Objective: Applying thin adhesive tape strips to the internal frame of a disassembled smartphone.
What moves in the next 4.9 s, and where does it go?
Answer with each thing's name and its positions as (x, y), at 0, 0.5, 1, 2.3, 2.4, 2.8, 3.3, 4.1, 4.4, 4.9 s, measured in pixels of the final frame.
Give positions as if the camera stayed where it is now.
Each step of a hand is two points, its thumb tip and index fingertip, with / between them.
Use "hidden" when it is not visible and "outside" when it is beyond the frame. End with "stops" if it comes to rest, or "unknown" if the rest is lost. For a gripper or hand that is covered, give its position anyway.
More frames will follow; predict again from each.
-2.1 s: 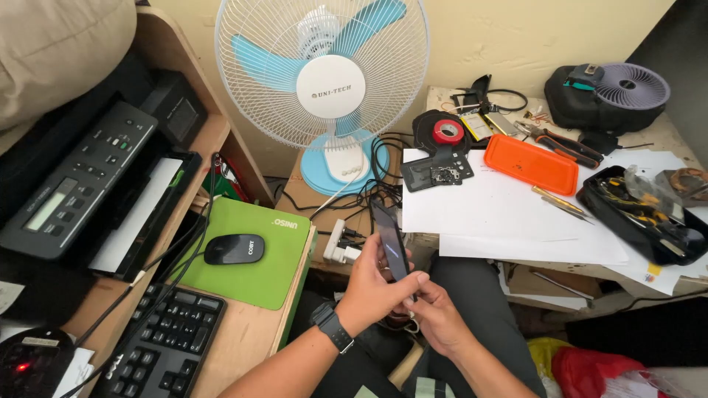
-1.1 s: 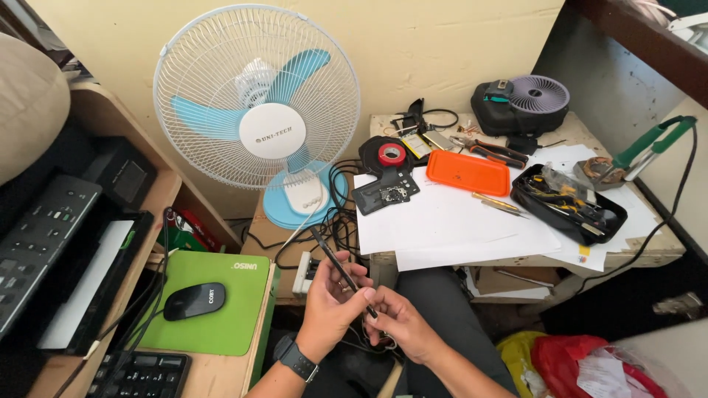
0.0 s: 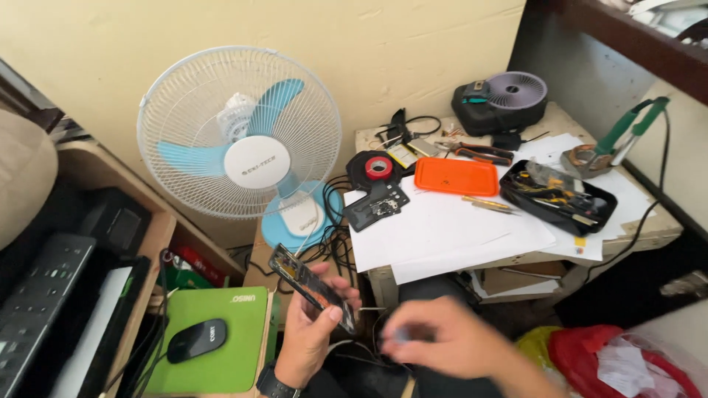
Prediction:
disassembled smartphone: (313, 290) (339, 299) (336, 307) (350, 315) (350, 316) (351, 316) (338, 283) (341, 298) (350, 308) (361, 297)
white charging cable: (376, 341) (439, 329) (398, 355) stops
left hand: (339, 305)/(328, 268) (341, 323)/(357, 271) (306, 319)/(369, 289) (335, 332)/(376, 312) (336, 331)/(376, 311) (336, 332)/(377, 316) (364, 307)/(318, 270) (342, 310)/(354, 285) (347, 324)/(364, 298) (373, 330)/(362, 282)
right hand: (390, 353)/(387, 343) (536, 292)/(533, 286) (502, 277)/(513, 271) (364, 297)/(361, 290) (364, 297)/(362, 292) (363, 298)/(365, 289) (384, 287)/(381, 282) (371, 298)/(367, 287) (361, 297)/(361, 288) (373, 295)/(373, 291)

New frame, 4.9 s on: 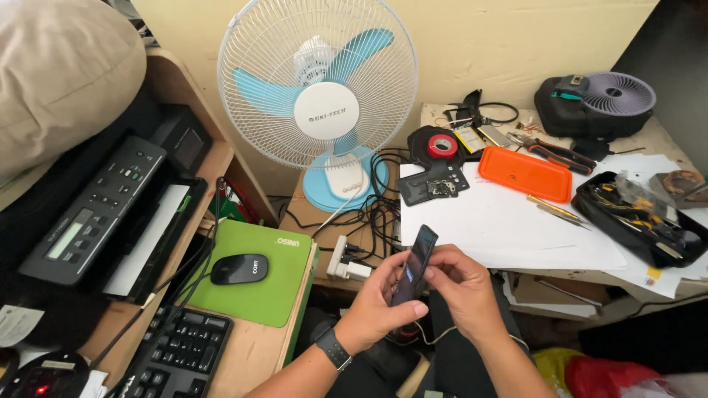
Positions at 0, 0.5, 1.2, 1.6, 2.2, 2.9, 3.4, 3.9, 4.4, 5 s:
disassembled smartphone: (413, 269) (422, 273) (419, 273) (410, 286) (411, 287) (396, 269) (403, 264) (395, 258) (385, 254) (378, 253)
left hand: (423, 304)/(414, 255) (422, 312)/(425, 263) (431, 315)/(418, 257) (402, 308)/(427, 281) (406, 313)/(427, 280) (372, 256)/(430, 260) (377, 251)/(416, 256) (372, 247)/(414, 250) (360, 244)/(403, 245) (354, 240)/(395, 236)
right hand: (425, 270)/(426, 266) (429, 277)/(433, 272) (435, 277)/(434, 269) (423, 278)/(424, 271) (421, 279)/(424, 275) (444, 267)/(442, 258) (424, 274)/(429, 253) (419, 270)/(423, 247) (415, 287)/(510, 189) (368, 276)/(445, 150)

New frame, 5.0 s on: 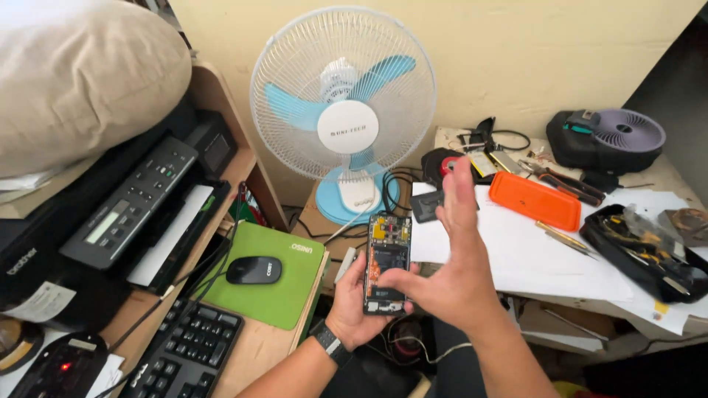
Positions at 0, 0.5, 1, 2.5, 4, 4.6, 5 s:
disassembled smartphone: (387, 265) (388, 263) (379, 259) (385, 255) (398, 280) (400, 289) (407, 290)
left hand: (365, 251)/(405, 249) (365, 250)/(405, 251) (392, 265)/(396, 252) (388, 281)/(384, 239) (376, 255)/(412, 265) (401, 274)/(403, 264) (407, 286)/(410, 260)
right hand: (381, 282)/(462, 169) (409, 287)/(453, 231) (407, 264)/(398, 252) (422, 285)/(394, 271) (434, 288)/(437, 267) (420, 286)/(424, 263) (421, 282)/(423, 267)

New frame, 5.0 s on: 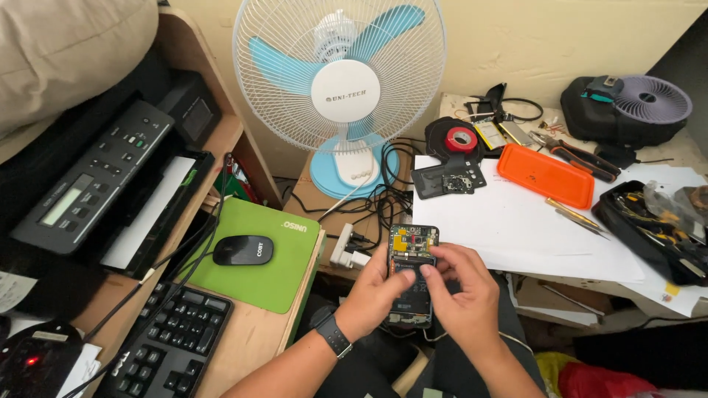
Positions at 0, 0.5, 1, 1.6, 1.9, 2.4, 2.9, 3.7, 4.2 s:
disassembled smartphone: (412, 275) (415, 275) (413, 275) (429, 298) (408, 272) (374, 240) (347, 303) (345, 290) (341, 281)
left hand: (412, 271)/(416, 242) (414, 278)/(422, 254) (412, 277)/(417, 247) (428, 303)/(434, 273) (416, 270)/(412, 243) (384, 236)/(373, 213) (351, 303)/(341, 274) (349, 291)/(341, 259) (344, 280)/(328, 248)
right hand: (427, 267)/(430, 250) (427, 265)/(433, 253) (423, 270)/(427, 256) (436, 267)/(426, 261) (403, 261)/(395, 255) (377, 247)/(369, 241) (364, 256)/(360, 252) (363, 251)/(364, 254) (370, 244)/(359, 231)

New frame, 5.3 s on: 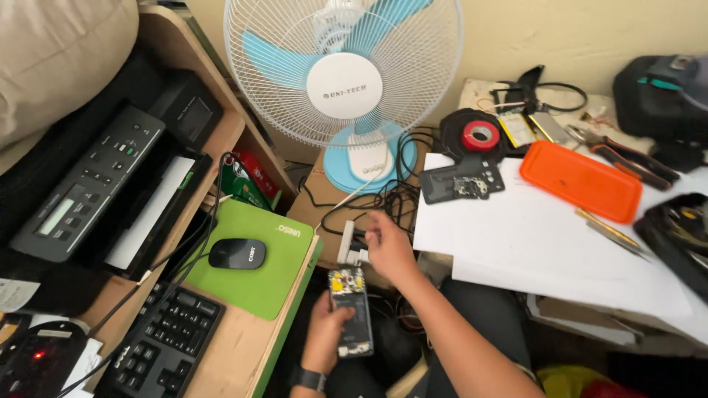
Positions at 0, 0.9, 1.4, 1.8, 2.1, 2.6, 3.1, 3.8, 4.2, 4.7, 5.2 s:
disassembled smartphone: (351, 312) (403, 288) (401, 291) stops
left hand: (351, 314)/(349, 298) (404, 290)/(407, 269) (401, 293)/(402, 278) stops
right hand: (367, 232)/(369, 212) (421, 304)/(421, 274) (416, 313)/(425, 280) (411, 317)/(418, 283) (411, 317)/(417, 283) (414, 316)/(420, 284) (413, 316)/(418, 285) stops

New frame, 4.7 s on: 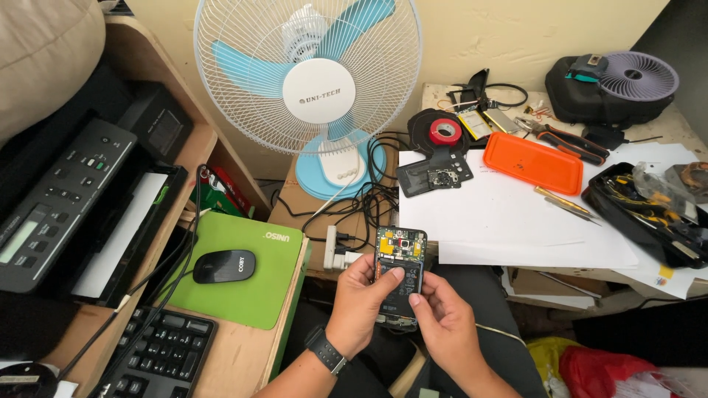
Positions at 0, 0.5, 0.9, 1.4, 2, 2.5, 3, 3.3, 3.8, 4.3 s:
right hand: (413, 297)/(411, 272) (413, 297)/(411, 270) (413, 297)/(411, 271) (414, 297)/(411, 271) (413, 296)/(410, 271) (430, 264)/(431, 236) (422, 262)/(426, 236) (421, 263)/(428, 237) (416, 269)/(424, 241) (412, 271)/(417, 243)

